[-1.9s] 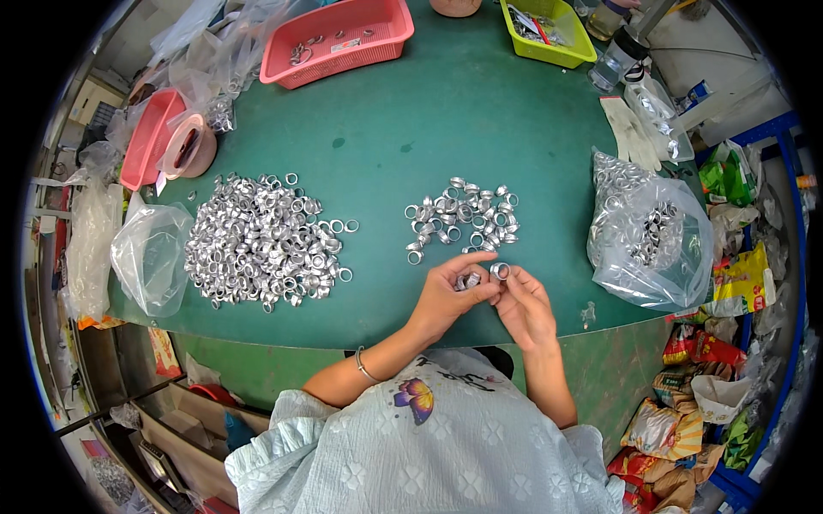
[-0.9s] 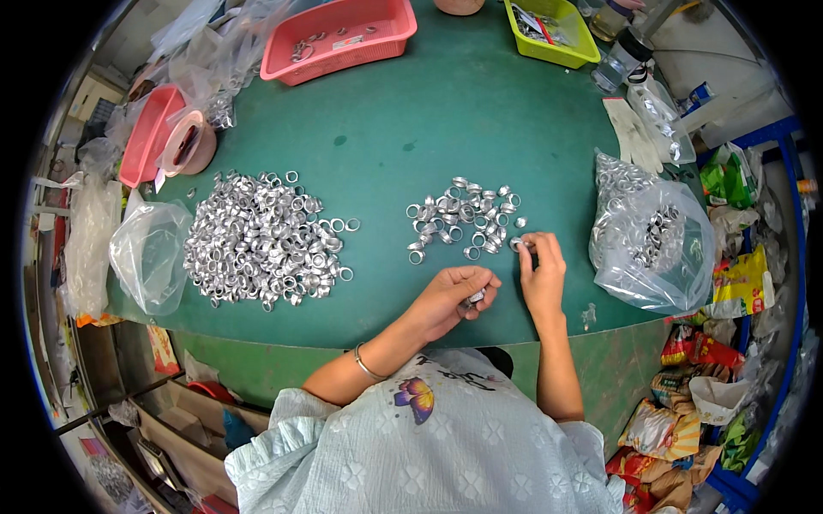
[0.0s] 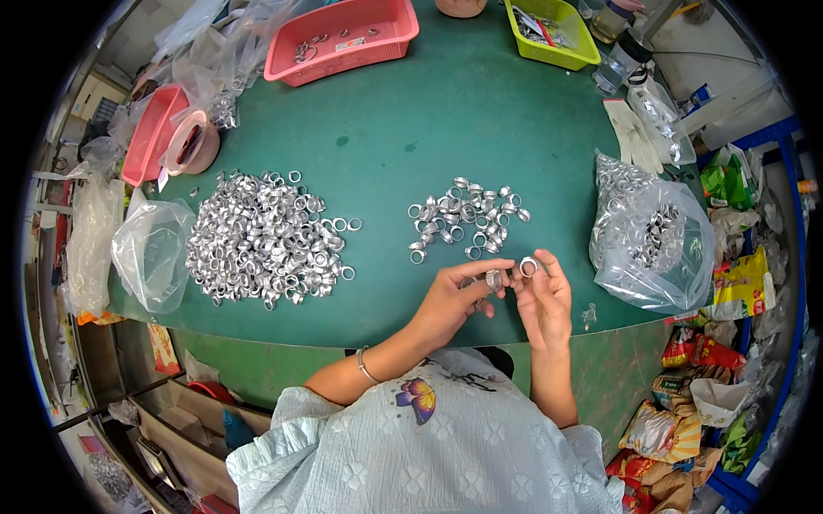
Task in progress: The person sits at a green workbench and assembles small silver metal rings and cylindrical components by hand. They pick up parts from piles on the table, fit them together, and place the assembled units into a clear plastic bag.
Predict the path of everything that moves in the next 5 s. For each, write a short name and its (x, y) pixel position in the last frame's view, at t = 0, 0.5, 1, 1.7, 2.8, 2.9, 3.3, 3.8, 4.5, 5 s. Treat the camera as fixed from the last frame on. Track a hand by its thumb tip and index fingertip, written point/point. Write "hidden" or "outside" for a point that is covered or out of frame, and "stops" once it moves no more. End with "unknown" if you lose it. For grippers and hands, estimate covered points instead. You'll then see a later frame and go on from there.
handful of silver rings: (468, 281) (471, 284) (470, 295) (462, 289) (461, 295) (463, 292) (462, 278) (464, 293) (458, 284) (455, 293)
silver metal ring: (529, 267) (514, 277) hidden hidden hidden hidden hidden hidden hidden hidden
silver metal ring: (523, 215) (523, 215) (523, 215) (522, 255) hidden hidden hidden hidden hidden hidden
silver metal ring: hidden hidden hidden hidden (512, 229) (509, 236) (492, 267) (483, 264) hidden hidden
silver metal ring: hidden hidden hidden hidden hidden (506, 239) (506, 239) (508, 242) (491, 277) (477, 271)
left hand: (495, 283)/(510, 263) (507, 289)/(511, 262) (479, 266)/(492, 275) (474, 269)/(485, 262) (468, 261)/(484, 273) (470, 262)/(484, 266) (491, 280)/(495, 258) (474, 267)/(489, 254) (491, 291)/(487, 269) (470, 269)/(489, 270)
right hand: (537, 273)/(534, 253) (525, 282)/(523, 266) (531, 221)/(533, 210) (530, 258)/(526, 261) (512, 236)/(515, 236) (511, 244)/(513, 241) (496, 281)/(501, 273) (509, 250)/(514, 230) (501, 288)/(501, 260) (503, 298)/(506, 271)

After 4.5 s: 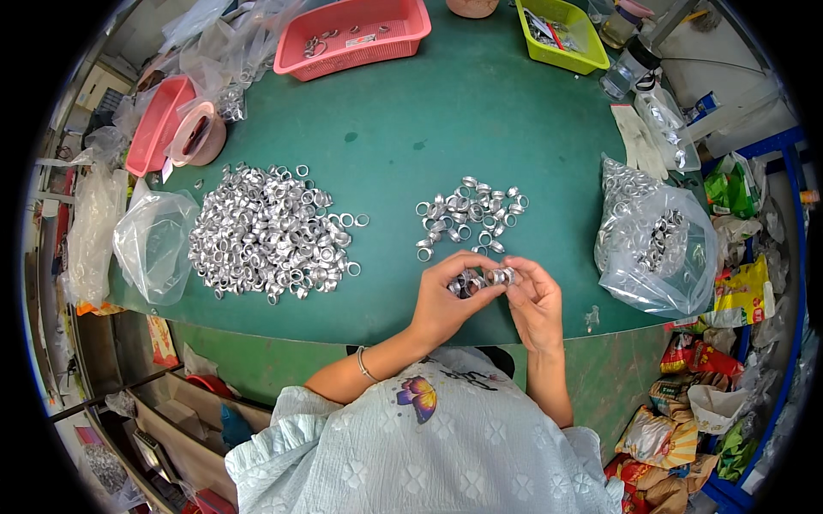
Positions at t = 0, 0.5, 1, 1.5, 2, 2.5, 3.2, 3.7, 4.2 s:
handful of silver rings: (465, 283) (463, 292) (467, 297) (477, 312) (517, 315) (494, 317) (462, 311) (450, 311) (441, 315)
silver metal ring: (499, 276) (486, 270) (482, 272) (500, 283) (552, 285) (530, 286) (493, 281) (477, 284) (478, 291)
silver metal ring: (511, 276) (511, 285) (510, 287) (536, 299) (571, 295) hidden hidden hidden hidden
left hand: (498, 290)/(494, 269) (478, 268)/(497, 270) (463, 255)/(497, 277) (479, 265)/(516, 285) (533, 265)/(581, 281) (512, 269)/(572, 278) (482, 266)/(540, 281) (473, 255)/(499, 310) (476, 276)/(521, 291)
right hand: (508, 287)/(508, 260) (510, 298)/(514, 271) (514, 299)/(514, 270) (545, 305)/(534, 276) (581, 302)/(562, 274) (563, 295)/(538, 265) (541, 292)/(529, 274) (551, 293)/(535, 271) (549, 290)/(533, 275)

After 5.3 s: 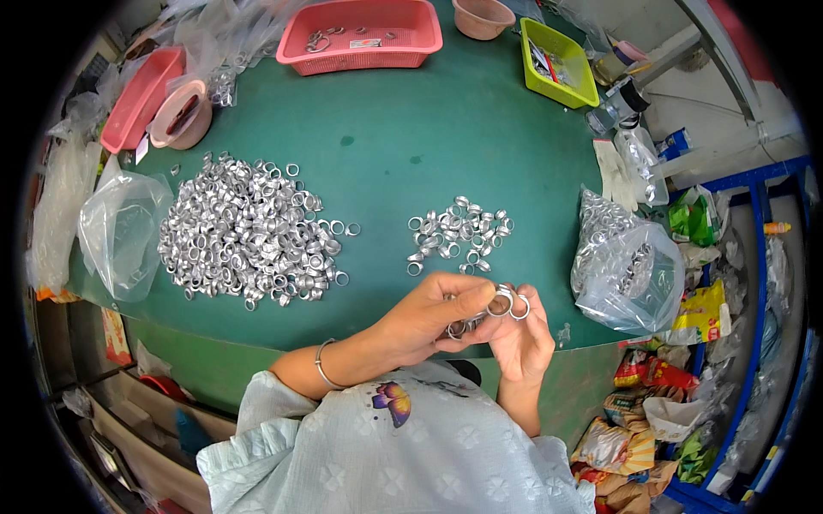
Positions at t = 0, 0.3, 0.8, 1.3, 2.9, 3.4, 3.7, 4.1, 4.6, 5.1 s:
handful of silver rings: (463, 325) (465, 325) (468, 321) (468, 327) (469, 360) (470, 358) (471, 359) (468, 340) (469, 332) (469, 332)
silver metal ring: (499, 302) (499, 305) (504, 298) (508, 300) (517, 352) (515, 350) (513, 346) (508, 324) stops
silver metal ring: (518, 306) (519, 310) (520, 311) (519, 312) hidden (524, 314) (524, 317) (535, 328) (533, 329) (525, 321)
left hand: (486, 284)/(508, 318) (482, 283)/(497, 323) (491, 284)/(520, 299) (494, 289)/(524, 290) (505, 349)/(532, 349) (509, 345)/(535, 345) (504, 331)/(525, 345) (497, 309)/(521, 317) (500, 306)/(519, 308) (500, 305)/(518, 308)
right hand: (532, 313)/(521, 290) (532, 315)/(522, 292) (534, 315)/(523, 292) (531, 315)/(520, 295) (539, 335)/(527, 308) (533, 324)/(522, 304) (533, 325)/(523, 304) (543, 338)/(542, 309) (538, 343)/(538, 308) (515, 337)/(537, 309)

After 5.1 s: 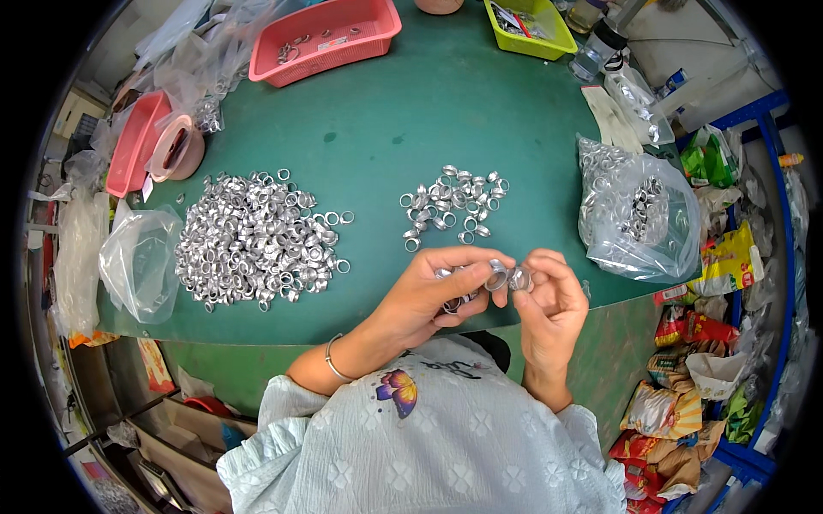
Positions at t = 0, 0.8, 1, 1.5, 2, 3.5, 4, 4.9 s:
handful of silver rings: (455, 296) (468, 302) (467, 302) (459, 300) (447, 290) (435, 238) (427, 271) (444, 254)
silver metal ring: (519, 278) (531, 290) (531, 290) (526, 286) (516, 271) (476, 230) hidden hidden
left hand: (481, 261)/(508, 264) (489, 251)/(521, 282) (489, 251)/(522, 280) (483, 256)/(517, 274) (466, 246)/(502, 258) (461, 241)/(468, 213) (433, 243)/(449, 244) (472, 257)/(475, 236)
right hand: (512, 296)/(529, 262) (513, 303)/(541, 278) (513, 303)/(540, 274) (510, 299)/(533, 272) (504, 284)/(519, 255) (485, 241)/(485, 214) (505, 201)/(505, 186) (510, 230)/(503, 217)

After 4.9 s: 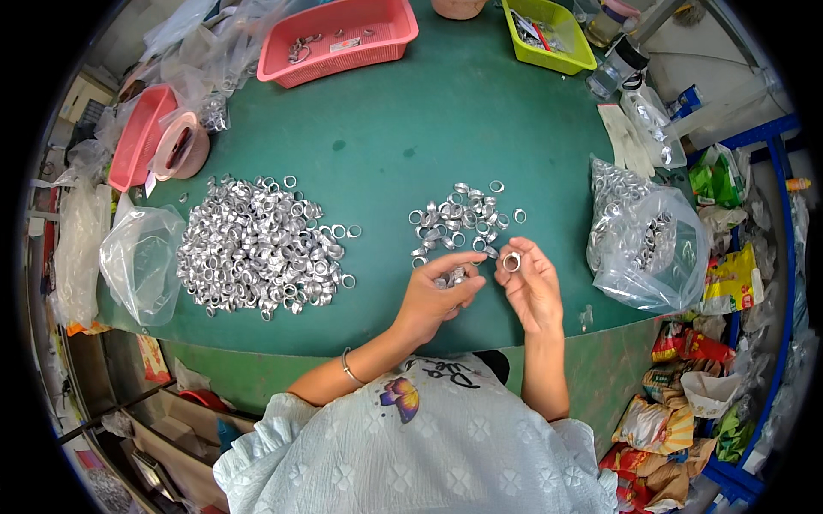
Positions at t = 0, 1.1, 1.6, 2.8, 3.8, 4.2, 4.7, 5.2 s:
handful of silver rings: (453, 278) (454, 305) (338, 260) hidden hidden hidden hidden hidden
silver metal ring: (512, 262) (487, 279) hidden hidden hidden hidden hidden hidden
silver metal ring: hidden hidden hidden hidden (452, 292) (422, 294) hidden hidden
silver metal ring: hidden hidden hidden hidden (465, 246) (473, 241) (434, 275) (423, 280)
silver metal ring: hidden hidden hidden hidden (466, 226) (466, 226) (466, 226) (469, 247)
left hand: (481, 283)/(484, 260) (473, 272)/(489, 269) (362, 265)/(361, 259) (378, 281)/(379, 259) (435, 294)/(450, 272) (418, 277)/(438, 275) (438, 279)/(451, 269) (430, 286)/(445, 266)
right hand: (519, 256)/(513, 241) (501, 280)/(503, 263) (447, 265)/(447, 218) (461, 242)/(459, 224) (450, 300)/(456, 278) (481, 249)/(484, 239) (471, 258)/(464, 242) (467, 255)/(464, 239)

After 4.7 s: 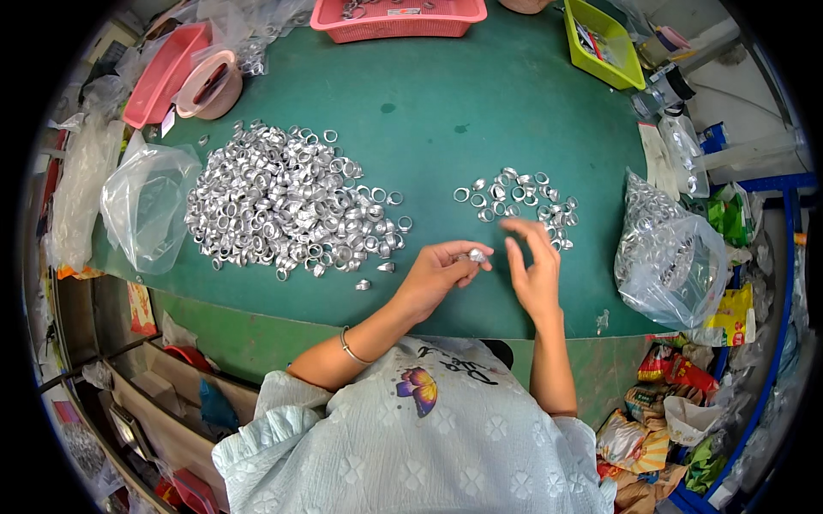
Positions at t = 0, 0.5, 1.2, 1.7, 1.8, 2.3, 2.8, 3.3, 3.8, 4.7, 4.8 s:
silver metal ring: (511, 211) (514, 234) (463, 266) hidden hidden hidden hidden hidden hidden hidden hidden
silver metal ring: (498, 208) (498, 208) (498, 208) (481, 257) (466, 260) hidden hidden hidden hidden hidden hidden
silver metal ring: (485, 215) (485, 215) (485, 215) (485, 215) (485, 215) (485, 237) (456, 244) hidden hidden hidden hidden
silver metal ring: (478, 200) (478, 200) (478, 200) (478, 200) (478, 200) (478, 200) (478, 200) (480, 227) (474, 253) hidden hidden
silver metal ring: (462, 194) (462, 194) (462, 194) (462, 194) (462, 194) (462, 194) (462, 194) (462, 194) (462, 194) (483, 249) (482, 251)
handful of silver rings: hidden hidden (455, 285) (451, 275) (443, 269) (433, 260) (446, 276) (430, 255) (435, 257) (450, 263) (452, 263)
left hand: (478, 261)/(490, 253) (472, 266)/(489, 248) (463, 256)/(479, 268) (477, 262)/(486, 251) (472, 262)/(480, 255) (461, 256)/(468, 241) (459, 253)/(468, 251) (459, 243)/(468, 234) (466, 253)/(477, 242) (479, 260)/(480, 231) (479, 263)/(483, 236)
right hand: (512, 245)/(509, 228) (511, 242)/(508, 225) (505, 224)/(514, 209) (486, 260)/(482, 257) (491, 249)/(490, 247) (495, 236)/(476, 237) (489, 233)/(485, 233) (480, 235)/(489, 208) (479, 260)/(483, 225) (496, 244)/(485, 240) (490, 247)/(485, 247)

